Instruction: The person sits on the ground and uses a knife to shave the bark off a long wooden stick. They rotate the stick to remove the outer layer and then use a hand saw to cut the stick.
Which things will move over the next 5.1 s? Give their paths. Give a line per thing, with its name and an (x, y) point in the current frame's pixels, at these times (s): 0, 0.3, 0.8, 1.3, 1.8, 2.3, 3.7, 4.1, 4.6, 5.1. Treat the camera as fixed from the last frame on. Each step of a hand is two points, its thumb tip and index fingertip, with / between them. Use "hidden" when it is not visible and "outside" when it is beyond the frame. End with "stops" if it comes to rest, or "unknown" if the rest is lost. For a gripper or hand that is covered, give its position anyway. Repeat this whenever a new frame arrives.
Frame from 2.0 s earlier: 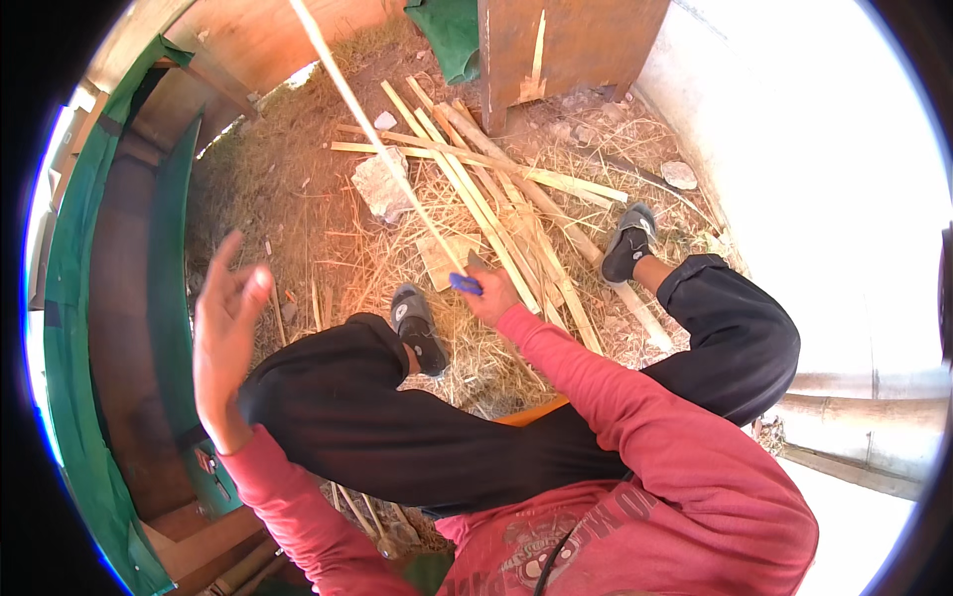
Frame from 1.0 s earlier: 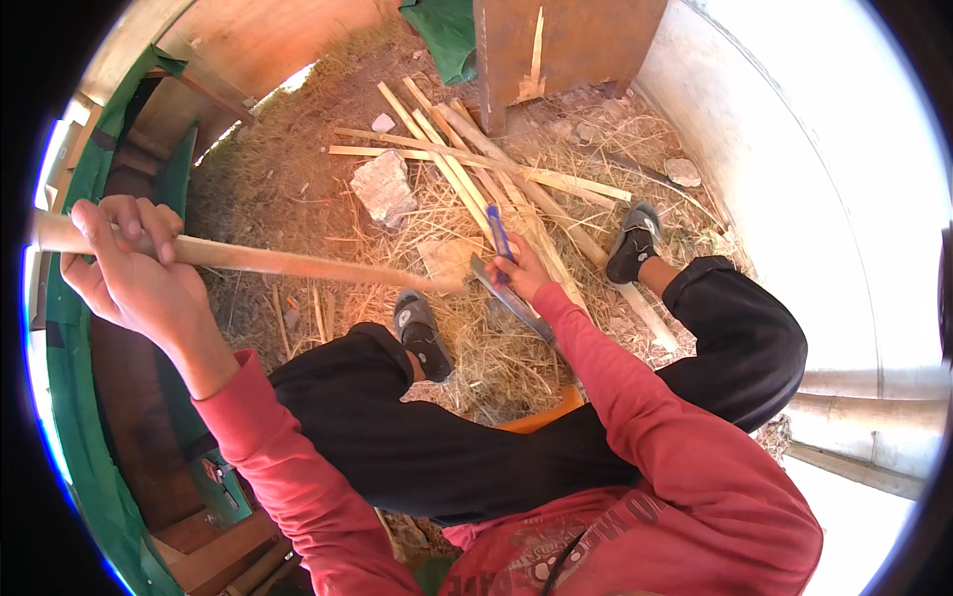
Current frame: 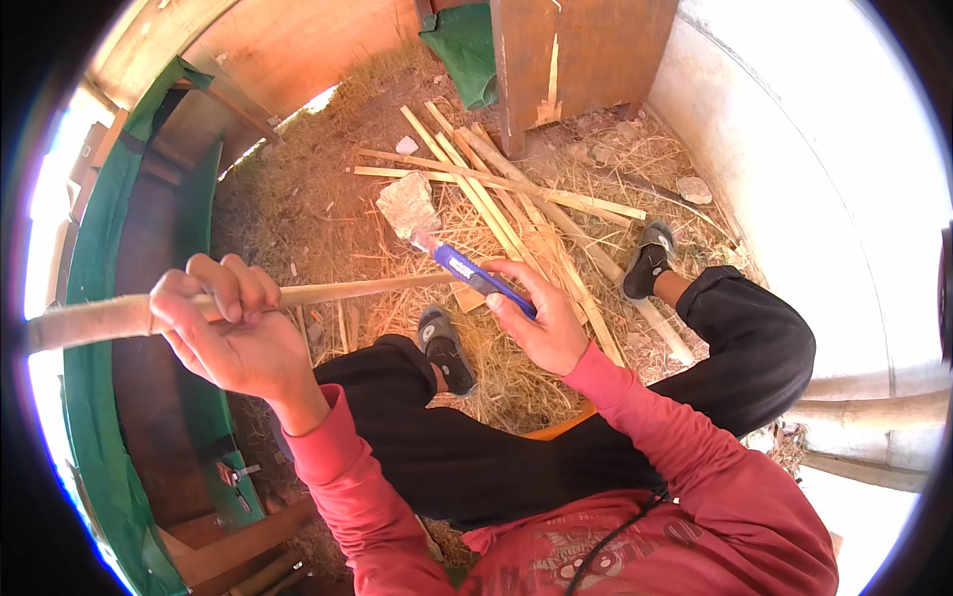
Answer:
long split bamboo stick: (298, 295) (309, 296) (321, 325) (319, 330) (328, 332) (337, 335) (343, 302) (356, 285) (320, 311) (351, 316)
blue utility knife: (468, 273) (468, 282) (392, 347) (384, 344) (393, 331) (406, 326) (450, 300) (531, 315) (403, 335) (437, 309)
left hand: (157, 303)/(198, 287) (185, 306)/(234, 313) (195, 352)/(253, 350) (194, 360)/(248, 362) unknown
right hand: (497, 295)/(496, 287) (488, 312)/(481, 310) (414, 379)/(400, 323) (418, 385)/(398, 335) (429, 373)/(419, 333) (437, 364)/(434, 331) (451, 313)/(464, 309) (514, 318)/(517, 309) (411, 357)/(426, 342) (441, 328)/(453, 322)

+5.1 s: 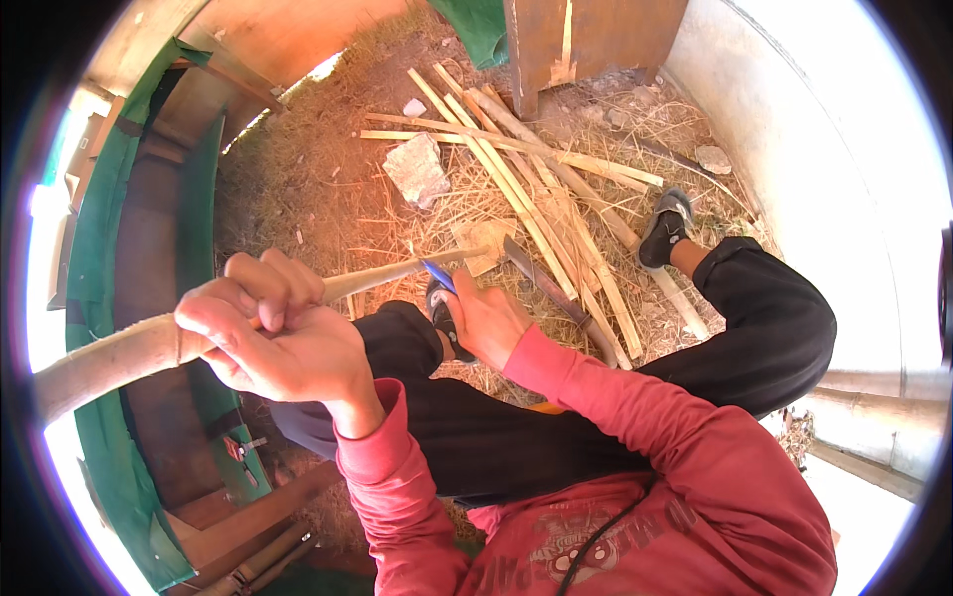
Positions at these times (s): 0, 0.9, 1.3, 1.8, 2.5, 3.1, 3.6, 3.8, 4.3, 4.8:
long split bamboo stick: (335, 288) (325, 276) (319, 275) (302, 285) (304, 286) (329, 265) (277, 288) (289, 285) (307, 270) (285, 294)
blue utility knife: (439, 276) (443, 271) (457, 276) (442, 274) (445, 276) (527, 269) (437, 319) (447, 279) (544, 281) (437, 281)
left hand: (189, 305)/(249, 327) (160, 285)/(229, 308) (159, 262)/(218, 291) (152, 279)/(208, 301) (159, 269)/(222, 293) (176, 245)/(237, 270) (143, 275)/(193, 305) (153, 278)/(214, 312) (172, 257)/(225, 293) (164, 270)/(205, 319)
right hand: (444, 296)/(457, 289) (448, 292)/(463, 285) (461, 290)/(474, 283) (448, 298)/(460, 284) (447, 294)/(459, 289) (515, 281)/(524, 275) (432, 346)/(433, 327) (449, 291)/(461, 290) (535, 306)/(532, 291) (439, 291)/(454, 292)

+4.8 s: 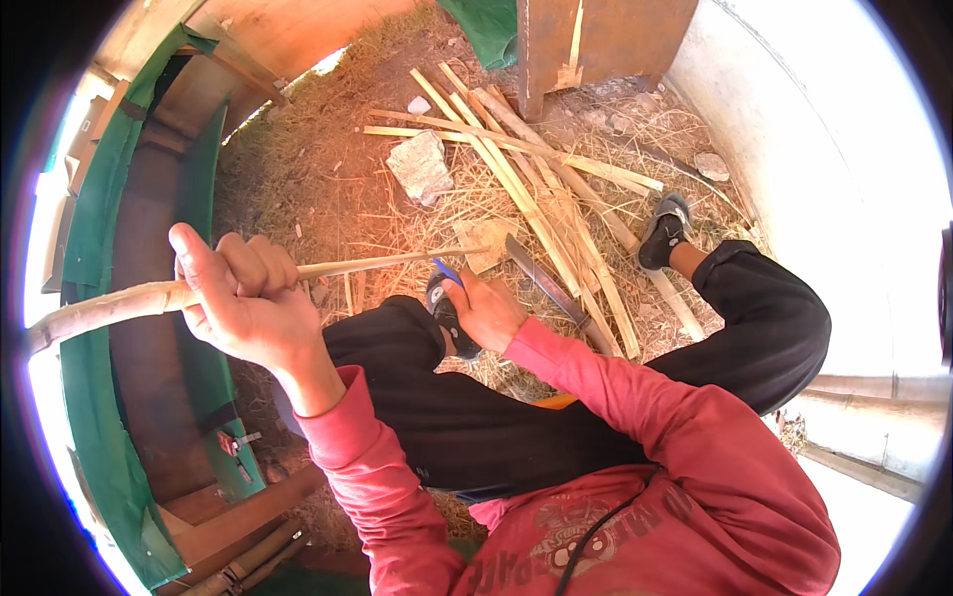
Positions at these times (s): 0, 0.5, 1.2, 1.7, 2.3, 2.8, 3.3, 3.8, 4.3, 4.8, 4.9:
long split bamboo stick: (310, 271) (261, 289) (334, 289) (356, 293) (357, 301) (349, 298) (301, 291) (334, 272) (325, 260) (325, 265) (332, 272)
blue utility knife: (448, 273) (471, 247) (458, 287) (492, 271) (491, 299) (559, 304) (467, 262) (459, 274) (558, 287) (410, 290) (400, 299)
left hand: (181, 237)/(221, 294) (248, 224)/(294, 272) (167, 258)/(230, 294) (205, 269)/(267, 324) (228, 269)/(269, 333) (205, 270)/(260, 317) (108, 314)/(179, 359) (188, 243)/(228, 308) (174, 238)/(222, 279) (178, 245)/(235, 308) (187, 249)/(243, 315)
right hand: (451, 283)/(464, 285) (468, 255)/(479, 257) (464, 299)/(479, 292) (491, 284)/(502, 282) (490, 305)/(503, 304) (519, 304)/(524, 296) (468, 279)/(467, 274) (463, 289)/(471, 281) (546, 274)/(543, 262) (417, 310)/(429, 304) (414, 324)/(422, 309)

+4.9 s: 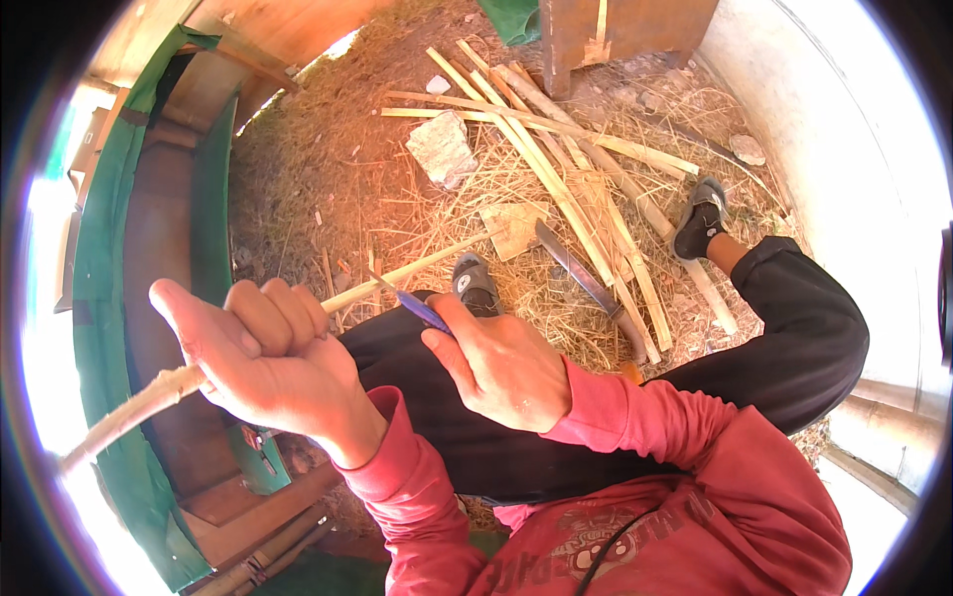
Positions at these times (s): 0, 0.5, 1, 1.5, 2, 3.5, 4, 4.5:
long split bamboo stick: (337, 302) (331, 305) (353, 298) (318, 284) (336, 299) (343, 304) (342, 309) (353, 290)
blue utility knife: (420, 310) (422, 295) (465, 265) (449, 275) (425, 297) (487, 251) (478, 247) (497, 244)
left hand: (171, 295)/(241, 359) (188, 295)/(201, 259) (192, 256)/(242, 321) (180, 247)/(212, 281) (193, 306)/(195, 252) (203, 268)/(241, 318) (201, 254)/(246, 318) (201, 224)/(256, 294)
right hand: (436, 339)/(445, 320) (443, 324)/(454, 309) (477, 285)/(483, 271) (452, 294)/(464, 283) (433, 318)/(448, 304) (482, 265)/(487, 262) (482, 262)/(495, 253) (500, 256)/(512, 250)

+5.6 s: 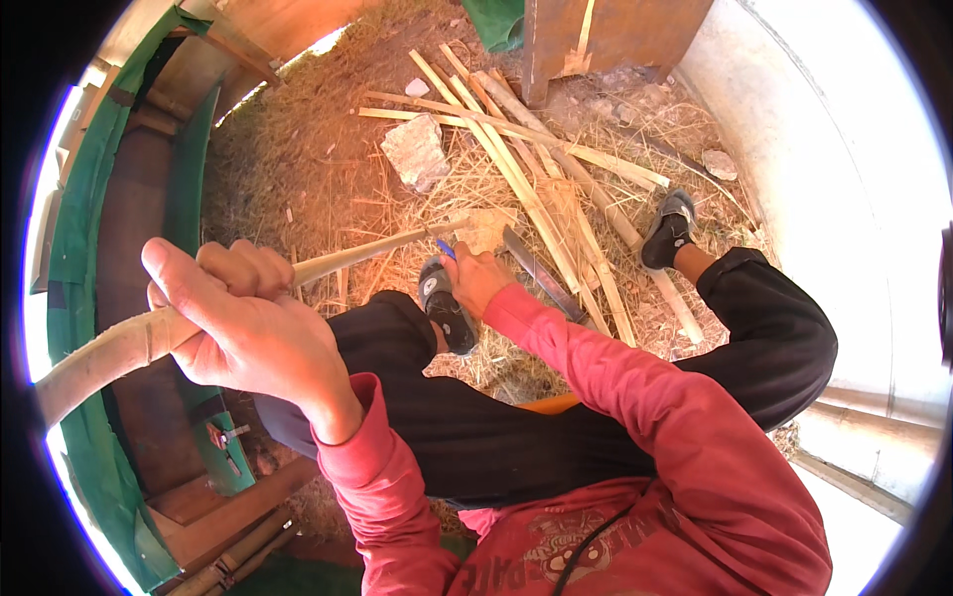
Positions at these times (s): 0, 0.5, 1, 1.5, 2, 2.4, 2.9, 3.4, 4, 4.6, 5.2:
long split bamboo stick: (308, 271) (279, 273) (187, 295) (207, 358) (265, 331) (300, 332) (255, 351) (302, 373) (314, 376) (301, 355) (309, 367)
blue utility knife: (447, 250) (436, 266) (428, 254) (415, 284) (404, 301) (364, 353) (368, 340) (406, 284) (397, 303) (416, 285) (417, 296)
left hand: (157, 236)/(209, 298) (122, 227)/(178, 275) unknown
right hand: (445, 261)/(460, 255) (438, 282)/(432, 290) (437, 282)/(422, 267) (420, 310)/(420, 296) (416, 334)/(409, 300) (386, 385)/(391, 351) (385, 371)/(393, 342) (414, 302)/(427, 284) (417, 328)/(430, 307) (424, 305)/(431, 290) (424, 324)/(437, 306)

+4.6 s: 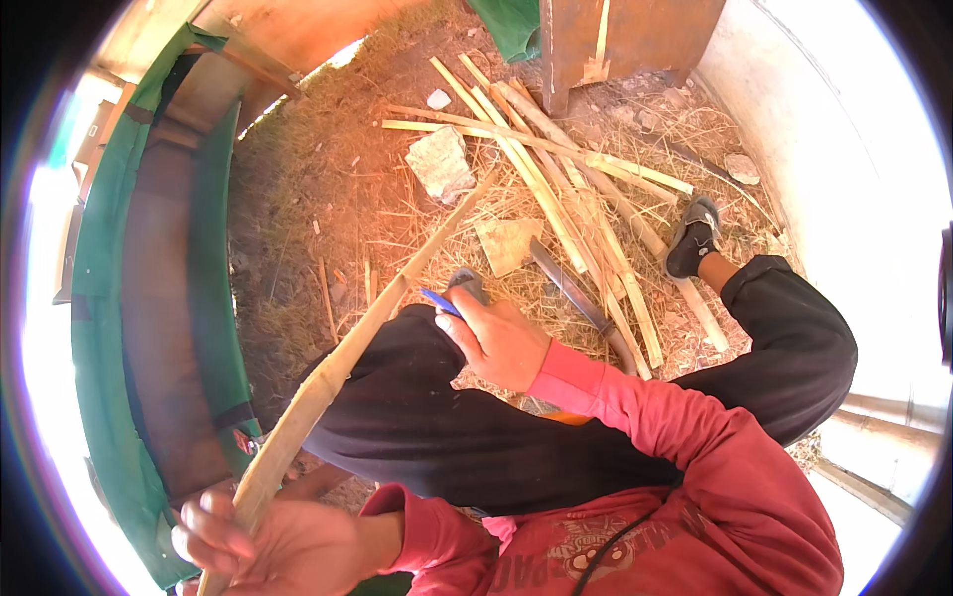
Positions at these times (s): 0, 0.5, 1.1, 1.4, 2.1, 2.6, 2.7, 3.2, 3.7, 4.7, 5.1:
blue utility knife: (441, 302) (442, 314) (459, 287) (421, 322) (422, 315) (562, 255) (543, 244) (425, 311) (514, 270) (483, 283) (446, 284)
left hand: outside/(188, 533) outside/(250, 526) (201, 583)/(237, 512) (202, 584)/(238, 517) (210, 587)/(248, 516) (202, 566)/(244, 509) (201, 571)/(231, 497) (216, 572)/(249, 520) (211, 587)/(256, 509) (202, 570)/(232, 497) (206, 574)/(236, 501)
right hand: (449, 322)/(456, 307) (449, 341)/(462, 323) (458, 315)/(467, 302) (441, 332)/(450, 316) (442, 320)/(456, 306) (555, 268)/(557, 253) (539, 260)/(544, 252) (438, 335)/(452, 317) (489, 289)/(497, 277) (487, 296)/(499, 287) (453, 308)/(464, 296)

